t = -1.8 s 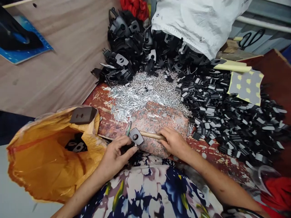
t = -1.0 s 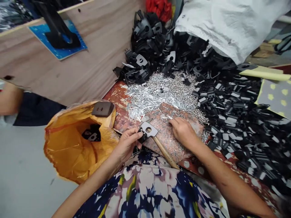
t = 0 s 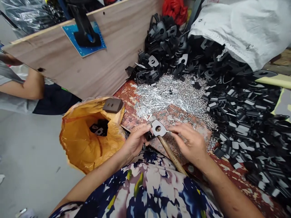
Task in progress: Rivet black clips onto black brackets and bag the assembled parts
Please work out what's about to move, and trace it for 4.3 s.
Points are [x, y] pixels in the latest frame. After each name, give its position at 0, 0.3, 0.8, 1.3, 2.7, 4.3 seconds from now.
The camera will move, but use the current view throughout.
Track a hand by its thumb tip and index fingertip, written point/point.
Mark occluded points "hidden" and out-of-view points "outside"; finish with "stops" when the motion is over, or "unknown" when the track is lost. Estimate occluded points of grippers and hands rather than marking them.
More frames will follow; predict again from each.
wooden-handled hammer with green head: [168, 150] [168, 150] [168, 150] [168, 150] [152, 138] [195, 125]
black bracket with round hole: [157, 128] [155, 127] [157, 126] [131, 141] [137, 136] hidden
thin silver rivet pin: [168, 131] [153, 134] hidden hidden hidden hidden
left hand: [150, 125]/[151, 131] [152, 127]/[151, 131] [151, 129]/[148, 133] [132, 136]/[134, 136] [134, 131]/[136, 139] [137, 127]/[135, 128]
right hand: [174, 132]/[169, 131] [160, 134]/[154, 132] [146, 138]/[142, 141] [181, 150]/[176, 148] [161, 145]/[154, 132] [175, 73]/[176, 73]

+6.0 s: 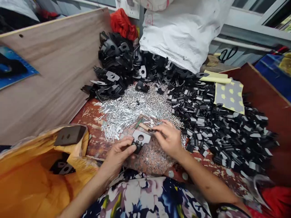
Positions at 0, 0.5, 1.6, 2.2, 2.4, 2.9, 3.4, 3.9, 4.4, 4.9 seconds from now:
wooden-handled hammer with green head: [152, 131] [152, 131] [152, 131] [152, 131] [152, 131] [152, 131] [163, 133] [160, 134] [156, 138] [156, 138]
black bracket with round hole: [140, 139] [141, 142] [138, 142] [140, 143] [139, 144] [140, 140] [140, 147] [141, 145] [138, 144] [134, 141]
small black clip: [151, 130] [141, 147] [137, 147] [138, 147] [137, 148] [140, 149] [137, 149] [135, 149] [130, 150] [127, 151]
thin silver rivet pin: hidden hidden hidden hidden hidden hidden hidden hidden [168, 126] [129, 150]
left hand: [137, 146]/[137, 148] [141, 148]/[143, 150] [137, 148]/[134, 152] [138, 149]/[135, 153] [138, 149]/[135, 154] [145, 154]/[141, 156] [142, 157]/[135, 160] [137, 151]/[131, 157] [129, 145]/[130, 149] [127, 142]/[131, 145]
right hand: [158, 129]/[153, 127] [146, 147]/[140, 146] [156, 124]/[155, 125] [162, 125]/[157, 125] [162, 120]/[157, 120] [146, 155]/[148, 151] [160, 143]/[157, 143] [173, 136]/[171, 137] [172, 129]/[168, 127] [134, 148]/[129, 151]

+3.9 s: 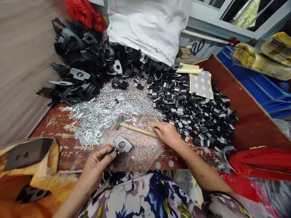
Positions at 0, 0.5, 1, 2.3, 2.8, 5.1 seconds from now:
wooden-handled hammer with green head: [138, 130] [134, 135] [134, 135] [135, 132] [111, 166] [129, 150]
black bracket with round hole: [121, 145] [116, 145] [110, 143] [82, 180] [84, 174] hidden
small black clip: [114, 151] [108, 154] [104, 155] hidden hidden hidden
thin silver rivet pin: hidden [150, 121] [104, 154] hidden hidden hidden
left hand: [117, 152]/[111, 160] [105, 149]/[108, 152] [102, 146]/[108, 148] [78, 172]/[87, 170] [77, 170]/[84, 178] [67, 108]/[74, 107]
right hand: [155, 129]/[153, 131] [153, 122]/[150, 122] [110, 151]/[104, 155] [146, 138]/[149, 135] [136, 166]/[119, 162] [148, 135]/[142, 132]

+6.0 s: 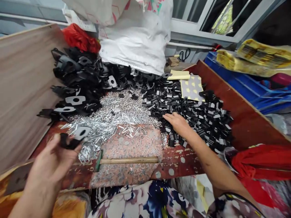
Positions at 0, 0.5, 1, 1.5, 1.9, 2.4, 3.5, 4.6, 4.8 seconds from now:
black bracket with round hole: [78, 136] [101, 162] [123, 149] [119, 151] [114, 154] [90, 166] [103, 155] [97, 153] [91, 156]
small black clip: hidden [170, 118] [125, 154] [120, 157] [114, 162] [88, 173] [107, 162] [93, 164] [84, 167]
left hand: [67, 131]/[68, 140] [92, 169]/[92, 165] [123, 158]/[126, 158] [119, 159]/[123, 161] [112, 163]/[117, 164] [85, 176]/[90, 177] [105, 163]/[108, 169] [93, 161]/[92, 169] [79, 162]/[85, 165]
right hand: [173, 120]/[164, 116] [171, 119]/[170, 119] [130, 148]/[120, 149] [126, 151]/[117, 150] [120, 160]/[108, 156] [98, 144]/[94, 142] [119, 146]/[118, 148] [117, 129]/[117, 131] [118, 130]/[116, 133]

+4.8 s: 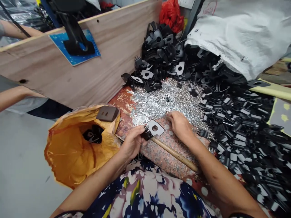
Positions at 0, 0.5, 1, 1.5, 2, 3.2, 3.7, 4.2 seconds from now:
wooden-handled hammer with green head: [172, 152] [172, 152] [172, 152] [172, 152] [172, 152] [168, 149] [154, 148] [169, 152]
black bracket with round hole: [154, 129] [157, 128] [157, 127] [153, 155] [152, 157] [132, 148] [131, 150] hidden
small black clip: [146, 134] [151, 136] [153, 142] [154, 150] [152, 151] hidden hidden hidden
thin silver rivet pin: [167, 116] [154, 135] hidden hidden hidden hidden hidden hidden
left hand: [146, 129]/[146, 133] [152, 128]/[151, 131] [155, 130]/[149, 135] [155, 151]/[153, 156] [153, 155]/[151, 159] [131, 142]/[132, 151] [131, 142]/[130, 152] unknown
right hand: [172, 118]/[168, 119] [160, 136]/[152, 134] [149, 141]/[147, 145] [163, 156]/[155, 158] [165, 154]/[156, 154] [173, 162]/[167, 149] [164, 161]/[157, 148] [167, 136]/[164, 138]

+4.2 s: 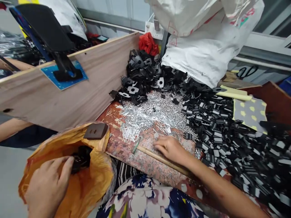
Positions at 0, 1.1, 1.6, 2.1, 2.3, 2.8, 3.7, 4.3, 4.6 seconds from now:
black bracket with round hole: hidden [146, 145] [150, 146] [166, 142] [165, 142] [164, 147] [154, 149] [151, 149] [150, 149]
small black clip: hidden hidden [202, 118] [166, 147] [165, 149] [161, 155] [152, 153] [147, 154] [146, 154]
right hand: [156, 144]/[154, 146] [163, 136]/[160, 137] [204, 121]/[200, 122] [171, 143]/[165, 141] [169, 147]/[162, 143] [164, 159]/[159, 150] [180, 134]/[178, 133] [170, 115]/[168, 113] [157, 107]/[161, 100]

